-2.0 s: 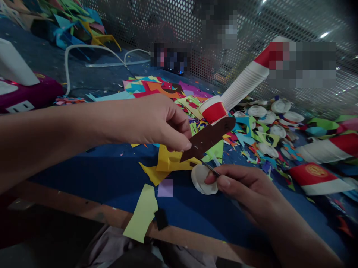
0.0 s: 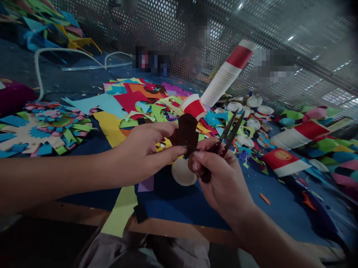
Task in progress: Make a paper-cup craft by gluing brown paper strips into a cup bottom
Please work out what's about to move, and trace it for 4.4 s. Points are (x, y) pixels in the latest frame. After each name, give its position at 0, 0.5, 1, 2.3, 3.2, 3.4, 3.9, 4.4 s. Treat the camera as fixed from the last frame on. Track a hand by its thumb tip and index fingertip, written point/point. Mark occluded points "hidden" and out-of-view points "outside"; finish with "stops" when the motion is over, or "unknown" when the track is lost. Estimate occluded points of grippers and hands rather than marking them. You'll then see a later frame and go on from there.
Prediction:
brown paper strip: (185, 134) (181, 128) (176, 129) (175, 176) (175, 172) (176, 173) (176, 174) (174, 180)
white paper cup bottom: (183, 172) (183, 172) (183, 172) (181, 180) (182, 178) (182, 179) (182, 180) (178, 184)
small dark scissors: (227, 138) (240, 140) (232, 159) (233, 163) stops
left hand: (189, 148)/(187, 154) (182, 143)/(177, 144) (183, 134)/(180, 139) (174, 198)/(193, 148) (173, 199)/(182, 171) (175, 200)/(182, 172) (175, 201)/(183, 171) (178, 209)/(178, 179)
right hand: (192, 152)/(197, 151) (218, 131)/(228, 142) (225, 138)/(226, 136) (186, 205)/(175, 185) (177, 209)/(175, 182) (179, 214)/(176, 184) (175, 211)/(175, 183) (192, 206)/(174, 197)

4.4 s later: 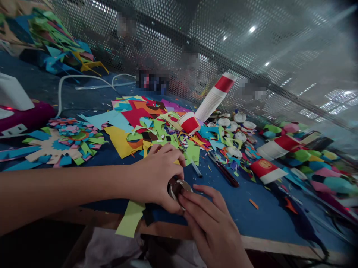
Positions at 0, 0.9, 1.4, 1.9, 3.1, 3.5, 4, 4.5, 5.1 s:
brown paper strip: (176, 187) (193, 179) (190, 173) (181, 156) hidden hidden (192, 192) (206, 211) (200, 212)
white paper cup bottom: (180, 191) (200, 196) (197, 189) (199, 175) (196, 176) (194, 177) (198, 205) (209, 220) (207, 227)
left hand: (181, 213)/(180, 186) (189, 199)/(189, 198) (189, 193)/(187, 187) (198, 180)/(198, 169) (191, 180)/(182, 166) (190, 177)/(180, 169) (185, 189)/(195, 181) (191, 226)/(206, 218) (187, 227)/(204, 209)
right hand: (192, 209)/(178, 201) (214, 207)/(201, 196) (214, 195)/(210, 189) (213, 209)/(209, 188) (200, 192)/(203, 180) (197, 191)/(201, 179) (204, 213)/(206, 206) (221, 236)/(205, 216) (210, 237)/(201, 225)

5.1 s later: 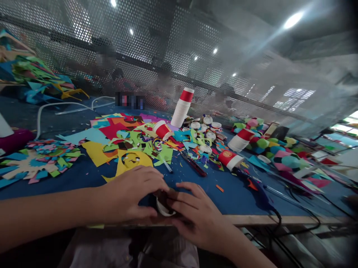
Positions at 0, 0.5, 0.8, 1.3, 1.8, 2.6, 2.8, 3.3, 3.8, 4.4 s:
white paper cup bottom: (166, 205) (178, 185) (196, 180) (193, 161) (196, 153) (194, 155) (193, 157) (192, 156) (202, 150) (202, 151)
red paper with cutouts: (114, 129) (114, 129) (114, 129) (114, 129) (114, 129) (118, 121) (119, 123) (116, 127) stops
left hand: (155, 213)/(167, 194) (148, 187)/(157, 166) (119, 149)/(123, 145) (124, 114)/(129, 109) (133, 128)/(133, 125) (130, 107)/(128, 105) (129, 107)/(124, 109) (135, 139)/(140, 135) unknown
right hand: (174, 217)/(165, 208) (184, 188)/(180, 191) (198, 167)/(198, 177) (193, 150)/(191, 157) (201, 147)/(199, 153) (198, 149)/(198, 157) (198, 149)/(197, 157) (196, 150)/(199, 161) (209, 145)/(209, 153) (210, 145)/(209, 152)

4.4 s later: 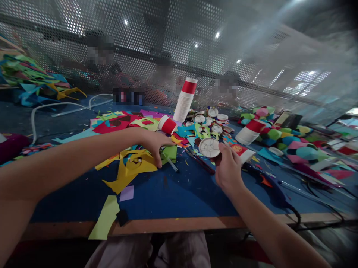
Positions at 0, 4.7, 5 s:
right hand: (219, 141)/(217, 148) (210, 143)/(211, 146) (210, 143)/(211, 145)

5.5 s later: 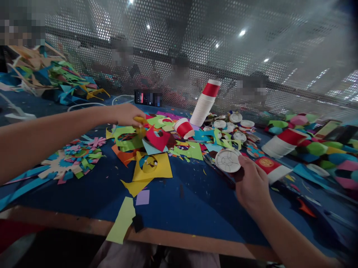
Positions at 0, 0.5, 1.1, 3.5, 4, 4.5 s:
red paper with cutouts: (158, 138) (162, 130) (157, 133) (159, 126) stops
green paper with cutouts: (126, 138) (127, 138) (136, 132) (140, 146) stops
left hand: (141, 127)/(140, 126) (158, 99)/(156, 99) (135, 138)/(139, 132) (138, 129)/(137, 126) unknown
right hand: (236, 154)/(236, 156) (230, 156)/(231, 162) (235, 160)/(234, 165) stops

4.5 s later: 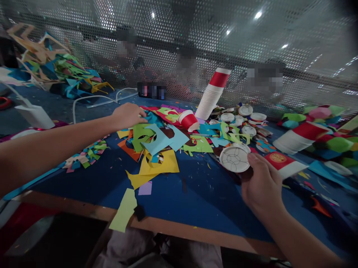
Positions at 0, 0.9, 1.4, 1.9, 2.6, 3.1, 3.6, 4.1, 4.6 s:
brown paper strip: hidden hidden hidden hidden (288, 150) (251, 136) (226, 137) (188, 194) hidden
white paper cup bottom: (235, 158) (236, 158) (238, 157) (261, 161) (327, 171) (280, 148) (248, 145) (209, 189) (197, 196)
turquoise paper rectangle: (152, 117) hidden hidden (152, 120) (187, 165) (202, 195) (199, 193) (207, 205) (205, 204)
left hand: (146, 118)/(143, 114) (143, 124)/(141, 119) (146, 123)/(145, 120) (155, 115)/(153, 94) (186, 163)/(188, 138) (197, 191)/(200, 156) (193, 184)/(183, 162) (181, 265)/(193, 210) outside/(187, 218)

